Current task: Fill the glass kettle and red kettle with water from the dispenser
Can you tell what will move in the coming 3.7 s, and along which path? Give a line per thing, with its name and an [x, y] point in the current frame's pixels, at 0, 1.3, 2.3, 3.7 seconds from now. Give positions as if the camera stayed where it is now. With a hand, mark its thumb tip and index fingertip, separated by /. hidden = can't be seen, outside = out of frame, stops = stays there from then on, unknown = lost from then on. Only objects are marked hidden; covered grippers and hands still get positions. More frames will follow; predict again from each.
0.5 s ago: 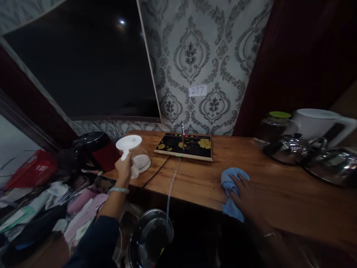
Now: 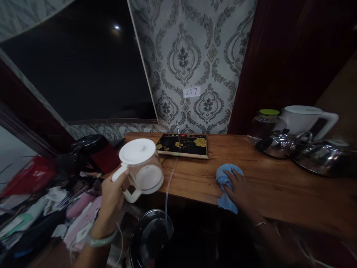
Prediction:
glass kettle with white handle: [142, 172] [189, 165] [188, 166] [190, 172]
round white kettle lid: [137, 151] [187, 147] [188, 148] [201, 142]
blue cloth: [228, 185] [227, 192] hidden [123, 167]
left hand: [130, 170]/[122, 182] [182, 169]/[177, 169] unknown
right hand: [226, 183]/[224, 172] [229, 186]/[227, 175] [202, 201]/[196, 191] [204, 142]/[206, 140]

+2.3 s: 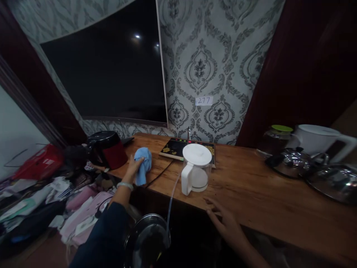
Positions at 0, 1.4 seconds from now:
round white kettle lid: [197, 154] [213, 149]
right hand: [209, 209]/[202, 198] [216, 149]/[217, 148]

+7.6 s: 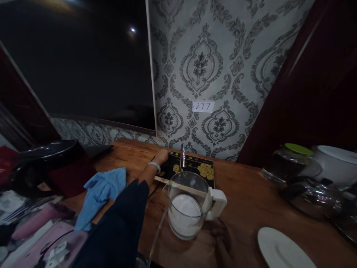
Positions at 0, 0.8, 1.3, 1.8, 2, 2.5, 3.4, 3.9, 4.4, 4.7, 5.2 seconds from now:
blue cloth: [102, 191] [102, 191] [102, 191] [97, 191] [107, 189] [103, 193] outside [246, 218] stops
left hand: [166, 156]/[171, 153] [169, 154]/[171, 157] [169, 154]/[172, 154] [129, 179]/[124, 168] [120, 196]/[110, 183] [99, 204]/[99, 197] outside [161, 244]/[166, 242] [145, 207]/[146, 221] [142, 207]/[144, 218] [147, 212]/[148, 213]
right hand: [217, 238]/[215, 219] [219, 239]/[215, 220] [218, 235]/[217, 219] [218, 238]/[218, 219] [218, 238]/[217, 218] [218, 238]/[216, 219] outside [243, 252]/[251, 227] [233, 261]/outside [230, 262]/outside [230, 263]/outside

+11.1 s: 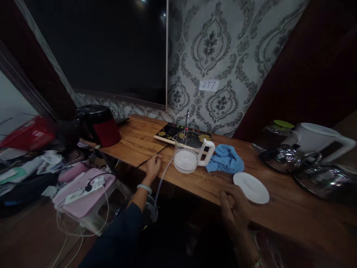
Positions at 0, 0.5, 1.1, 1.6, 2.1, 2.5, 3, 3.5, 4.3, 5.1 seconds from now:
right hand: [222, 193]/[220, 192] [214, 177]/[211, 182] stops

